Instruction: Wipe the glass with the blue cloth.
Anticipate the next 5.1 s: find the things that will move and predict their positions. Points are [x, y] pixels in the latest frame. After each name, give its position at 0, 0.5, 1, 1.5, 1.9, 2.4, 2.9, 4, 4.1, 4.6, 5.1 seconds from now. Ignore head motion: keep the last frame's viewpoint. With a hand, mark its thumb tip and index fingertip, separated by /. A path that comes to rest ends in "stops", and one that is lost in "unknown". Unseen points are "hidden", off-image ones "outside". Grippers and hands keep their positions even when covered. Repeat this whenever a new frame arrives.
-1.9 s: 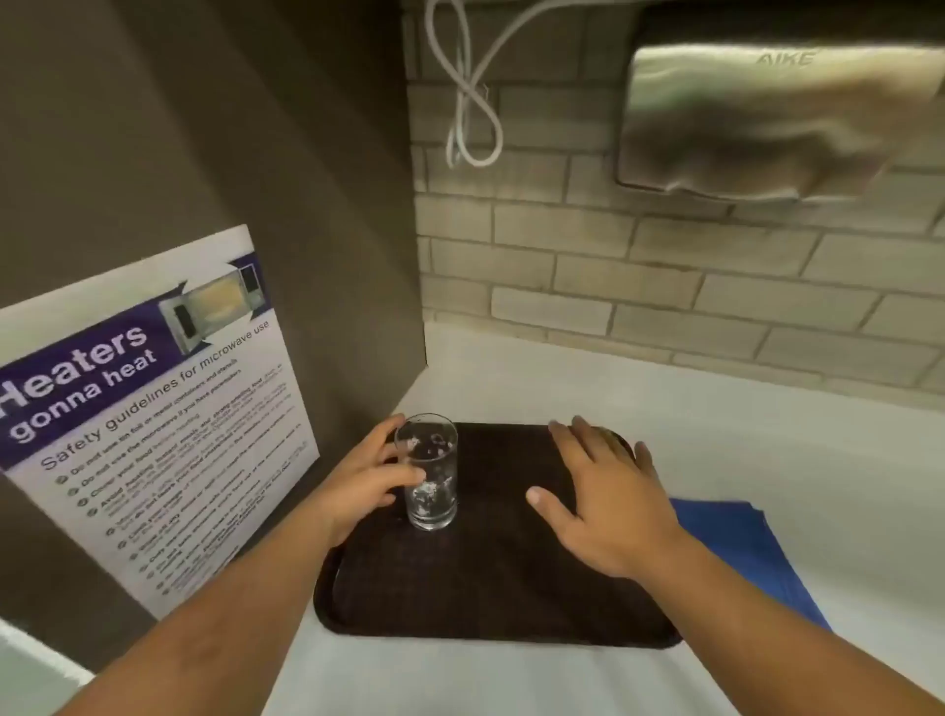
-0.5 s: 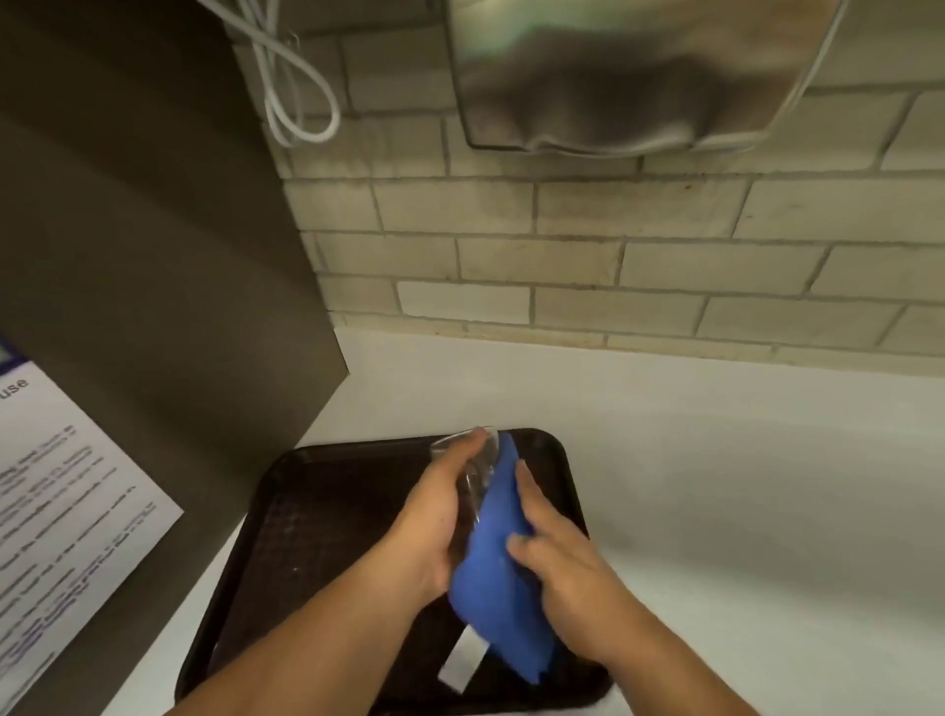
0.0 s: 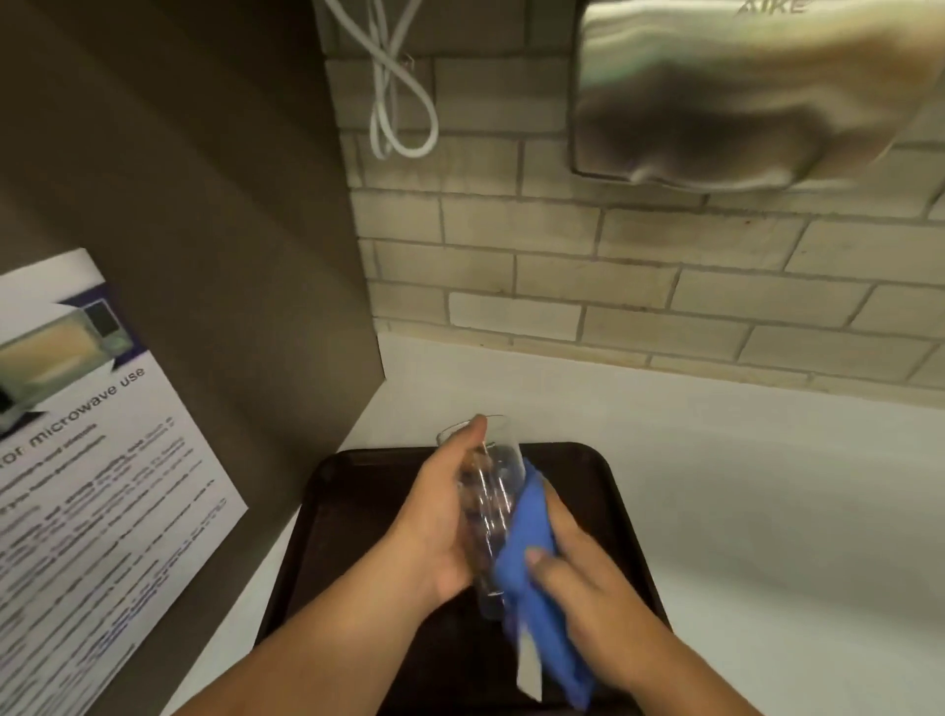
clear drinking glass: [489, 517] [482, 509] [494, 499] [499, 493] [505, 493] [503, 473] [504, 470] [500, 468] [507, 471] [502, 456] [511, 458]
blue cloth with white tag: [534, 579] [500, 538] [513, 504] [520, 492] [535, 486] [536, 470] [540, 460] [529, 471] [548, 451] [555, 468] [550, 451]
left hand: [490, 420]/[527, 468] [505, 431]/[535, 466] [483, 419]/[535, 458] [483, 399]/[538, 450] [494, 411]/[530, 438] [488, 390]/[542, 429] [483, 384]/[539, 416] [474, 376]/[517, 422] [479, 375]/[531, 421] [481, 367]/[536, 419] [465, 378]/[529, 405]
right hand: [520, 542]/[501, 482] [489, 516]/[502, 434] [503, 456]/[495, 438] [502, 449]/[500, 415] [521, 426]/[512, 431] [516, 433]/[517, 385] [530, 403]/[510, 427] [496, 456]/[517, 386] [535, 400]/[518, 385] [535, 421]/[517, 444] [545, 388]/[524, 404]

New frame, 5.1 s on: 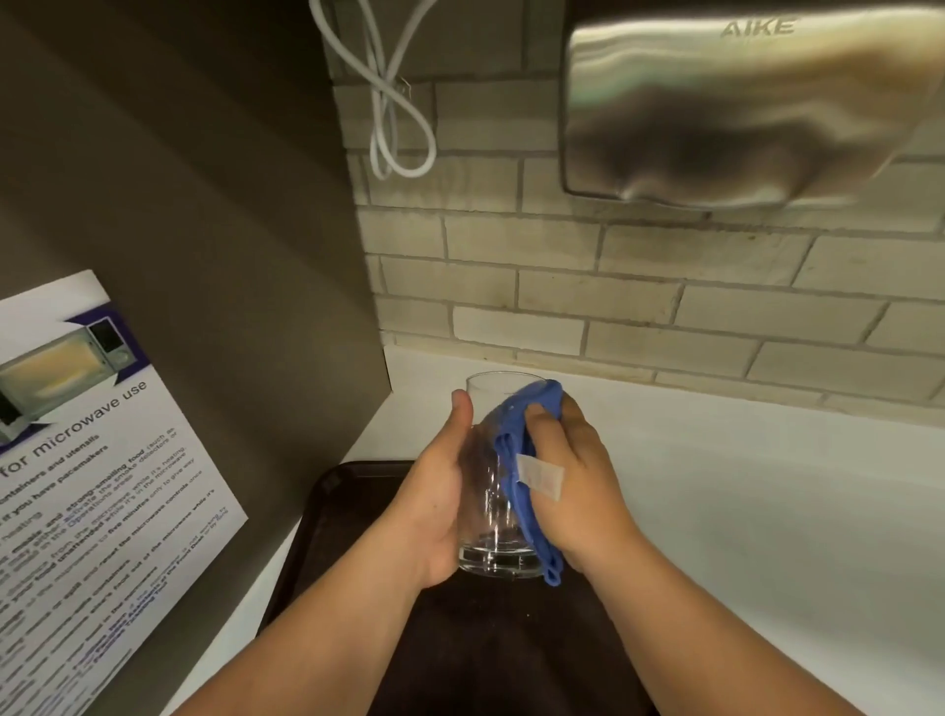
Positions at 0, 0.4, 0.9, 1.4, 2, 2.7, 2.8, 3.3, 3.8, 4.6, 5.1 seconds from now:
clear drinking glass: [502, 475] [483, 449] [502, 463] [486, 460] [475, 448] [489, 452] [490, 458] [483, 450] [488, 454] [483, 442] [469, 429]
blue cloth with white tag: [524, 472] [535, 510] [531, 458] [516, 491] [517, 487] [514, 456] [514, 458] [510, 495] [513, 439] [492, 474] [508, 465]
left hand: [456, 394]/[522, 422] [448, 372]/[509, 422] [465, 383]/[523, 410] [449, 380]/[511, 434] [461, 369]/[525, 422] [442, 386]/[519, 424] [452, 383]/[524, 416] [437, 371]/[494, 412] [446, 371]/[513, 397] [442, 368]/[497, 409] [431, 344]/[515, 395]
right hand: [535, 406]/[514, 421] [529, 448]/[509, 474] [542, 396]/[515, 413] [504, 464]/[502, 431] [518, 455]/[490, 450] [506, 438]/[514, 395] [499, 441]/[519, 388] [518, 442]/[490, 456] [526, 363]/[492, 390] [484, 426]/[485, 412] [500, 412]/[473, 419]

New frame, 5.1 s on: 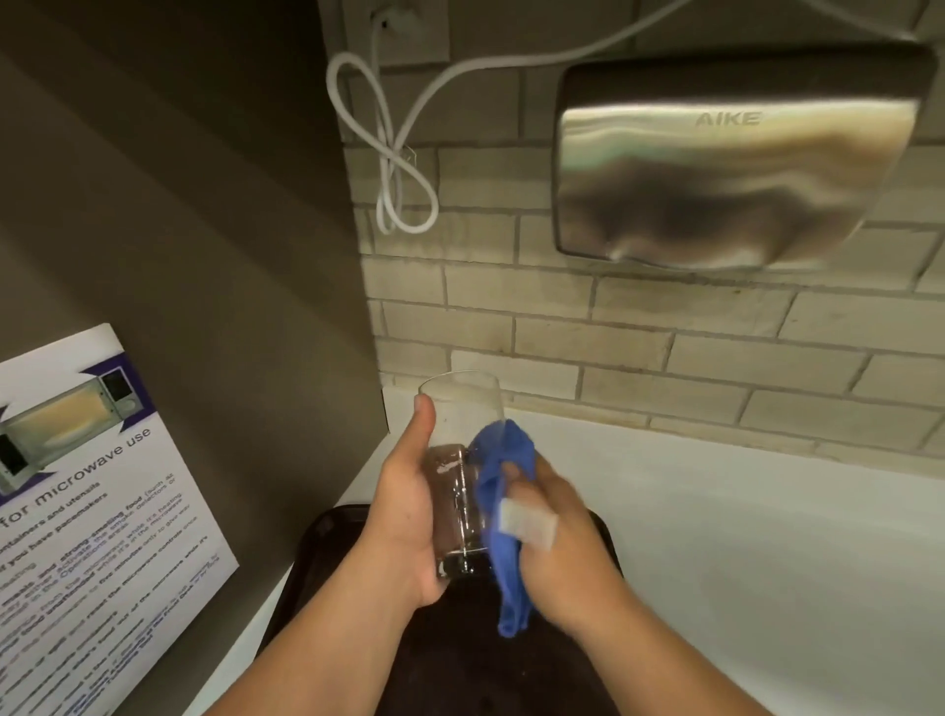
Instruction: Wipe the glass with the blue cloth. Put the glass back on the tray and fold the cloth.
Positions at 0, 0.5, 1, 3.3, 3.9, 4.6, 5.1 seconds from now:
clear drinking glass: [465, 475] [463, 467] [484, 496] [392, 599] stops
blue cloth with white tag: [503, 517] [509, 494] [502, 488] [531, 513] [642, 513] [752, 554] [712, 660]
left hand: [430, 395]/[511, 444] [417, 395]/[506, 433] [432, 410]/[505, 435] [419, 431]/[445, 457] [631, 442]/[647, 431] [708, 547]/[700, 538] outside/[696, 602]
right hand: [496, 462]/[469, 469] [506, 428]/[485, 457] [506, 412]/[490, 434] [580, 464]/[584, 519] [663, 485]/[666, 455] [811, 543]/[819, 531] [706, 710]/[700, 602]

